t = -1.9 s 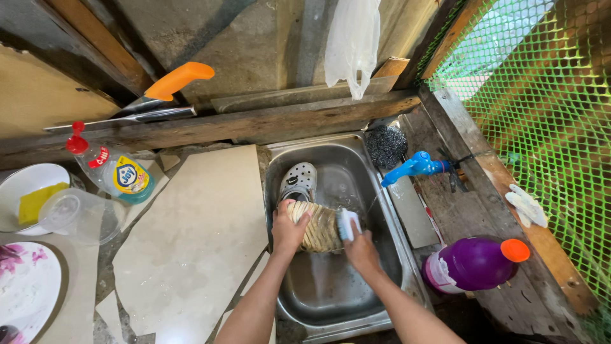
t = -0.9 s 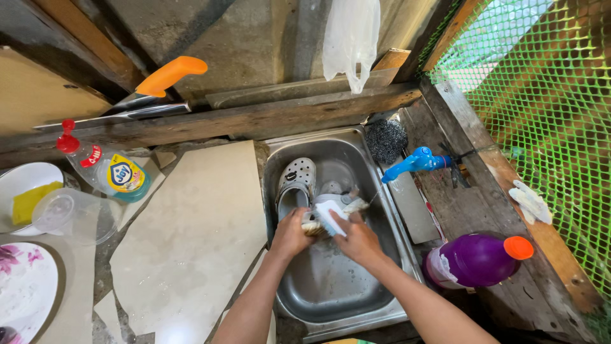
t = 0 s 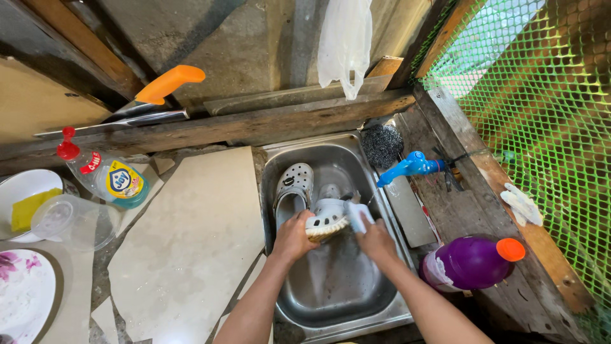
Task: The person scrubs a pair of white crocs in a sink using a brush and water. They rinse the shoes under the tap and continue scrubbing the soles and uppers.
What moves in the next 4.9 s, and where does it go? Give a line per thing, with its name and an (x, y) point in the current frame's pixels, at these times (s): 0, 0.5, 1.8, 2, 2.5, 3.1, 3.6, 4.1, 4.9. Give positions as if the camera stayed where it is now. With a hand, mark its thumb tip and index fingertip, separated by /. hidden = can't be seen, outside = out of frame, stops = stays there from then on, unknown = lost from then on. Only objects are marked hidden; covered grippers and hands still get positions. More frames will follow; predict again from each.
white croc shoe: (329, 217) (330, 217) (360, 225) (360, 225) (360, 225) (360, 225) (360, 225) (360, 225) (332, 227)
white and blue scrub brush: (359, 217) (354, 213) (379, 216) (381, 215) (380, 217) (381, 209) (378, 206) (373, 204) (333, 232)
left hand: (318, 245)/(312, 216) (319, 244)/(314, 216) (417, 174)/(392, 159) (428, 171)/(401, 164) (423, 165)/(408, 170) (365, 164)/(370, 173) (370, 178)/(370, 166) (416, 166)/(414, 159) (318, 267)/(305, 241)
right hand: (357, 234)/(359, 211) (353, 231)/(357, 208) (383, 218)/(381, 217) (384, 216)/(382, 217) (380, 212)/(378, 213) (383, 215)/(379, 215) (382, 213)/(376, 209) (379, 183)/(372, 183) (344, 252)/(337, 224)

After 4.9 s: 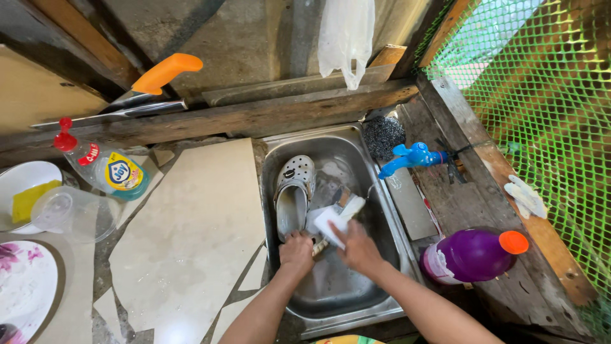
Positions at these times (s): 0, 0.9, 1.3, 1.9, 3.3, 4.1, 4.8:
white croc shoe: (329, 222) (326, 213) (324, 215) (322, 219) (331, 247) (333, 240) (342, 232)
white and blue scrub brush: (331, 226) (347, 213) (345, 210) (348, 214) (363, 208) (377, 212) (394, 217)
left hand: (316, 262)/(303, 235) (317, 238)/(309, 212) (319, 236)/(308, 209) (308, 241)/(303, 215) (350, 231)/(346, 219) (344, 231)/(341, 217) (340, 223)/(338, 216)
right hand: (342, 246)/(335, 218) (347, 232)/(343, 207) (346, 227)/(344, 204) (348, 231)/(348, 209) (362, 227)/(364, 201) (379, 231)/(378, 206) (393, 234)/(392, 206)

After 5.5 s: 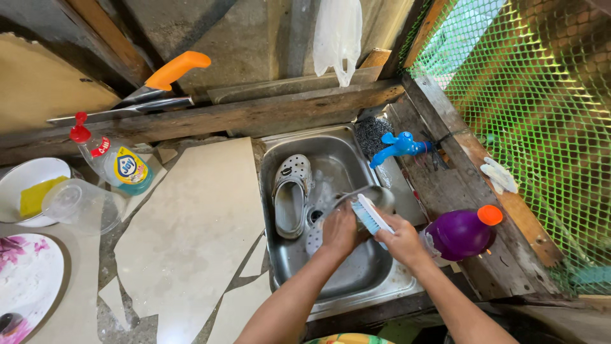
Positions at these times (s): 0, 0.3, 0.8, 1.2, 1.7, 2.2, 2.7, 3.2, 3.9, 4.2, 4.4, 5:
white croc shoe: (342, 215) (349, 211) (346, 209) (358, 214) (342, 198) (349, 192) (339, 187) (338, 187) (336, 184) (338, 179) (344, 177) (347, 177)
white and blue scrub brush: (371, 219) (376, 219) (390, 209) (402, 206) (393, 198) (394, 200) (359, 206) (371, 197) (367, 193) (377, 194) (385, 185) (389, 186)
left hand: (370, 231)/(353, 202) (366, 248)/(357, 220) (370, 217)/(369, 207) (353, 229)/(354, 213) (363, 226)/(355, 197) (367, 217)/(365, 196) (346, 215)/(347, 191) (351, 212)/(347, 192) (347, 210)/(346, 194) (352, 201)/(350, 183) (360, 201)/(359, 181) (368, 201)/(364, 177)
right hand: (377, 233)/(371, 207) (383, 234)/(380, 209) (395, 230)/(394, 201) (401, 223)/(406, 197) (396, 215)/(397, 187) (391, 224)/(396, 191) (363, 227)/(360, 198) (369, 217)/(370, 190) (367, 215)/(371, 189) (372, 211)/(382, 186) (378, 202)/(390, 179) (382, 202)/(394, 180)

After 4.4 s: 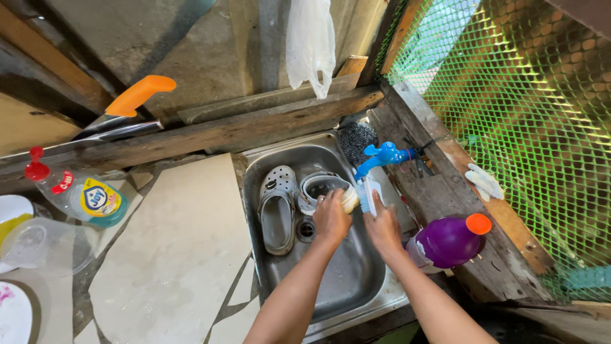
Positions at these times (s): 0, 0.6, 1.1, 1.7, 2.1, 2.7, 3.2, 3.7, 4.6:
left hand: (346, 215)/(343, 195) (354, 214)/(347, 190) (346, 205)/(343, 183) (355, 211)/(351, 191) (356, 211)/(352, 193) (350, 199)/(352, 187) (358, 210)/(352, 192) (353, 213)/(350, 194) (347, 206)/(355, 174)
right hand: (364, 214)/(373, 190) (368, 214)/(378, 190) (363, 225)/(372, 195) (370, 208)/(379, 195) (371, 202)/(379, 191) (365, 212)/(376, 196) (371, 193)/(373, 185) (368, 200)/(378, 186) (364, 211)/(383, 187)

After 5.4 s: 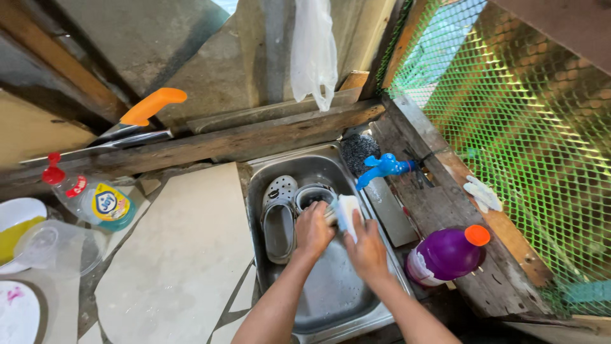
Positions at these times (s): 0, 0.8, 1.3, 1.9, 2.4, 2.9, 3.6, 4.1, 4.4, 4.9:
white croc shoe: (317, 203) (306, 215) (290, 219) (288, 219) (292, 215) (295, 215) (293, 214) (291, 211) (298, 210) (298, 215)
white and blue scrub brush: (348, 216) (313, 241) (315, 215) (311, 208) (302, 215) (314, 206) (311, 209) (309, 211) (320, 209) (323, 212)
left hand: (329, 224)/(328, 210) (300, 234)/(298, 219) (296, 235)/(280, 219) (297, 238)/(283, 221) (305, 230)/(290, 212) (304, 229)/(287, 209) (308, 230)/(291, 212) (310, 222)/(292, 203) (317, 228)/(297, 201) (303, 234)/(298, 210)
right hand: (345, 236)/(355, 213) (332, 249)/(310, 212) (320, 233)/(310, 205) (308, 216)/(307, 201) (306, 231)/(301, 210) (313, 222)/(310, 201) (312, 226)/(309, 204) (313, 227)/(310, 203) (323, 227)/(319, 202) (323, 229)/(323, 208)

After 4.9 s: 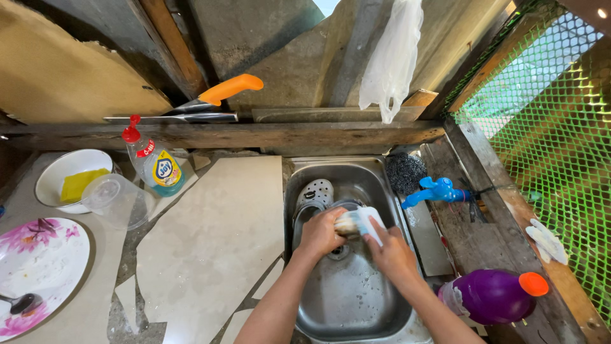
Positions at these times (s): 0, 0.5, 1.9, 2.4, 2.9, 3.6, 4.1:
white and blue scrub brush: (369, 224) (370, 220) (369, 227) (367, 229) (338, 234) (371, 221) (382, 231)
left hand: (346, 240)/(346, 215) (350, 242)/(348, 214) (333, 244)/(330, 217) (336, 246)/(332, 217) (327, 246)/(324, 221) (334, 242)/(322, 217) (362, 249)/(353, 221)
right hand: (367, 240)/(370, 219) (364, 233)/(367, 213) (362, 236)/(369, 218) (363, 240)/(369, 223) (344, 249)/(346, 227) (368, 230)/(373, 215) (384, 232)/(383, 224)

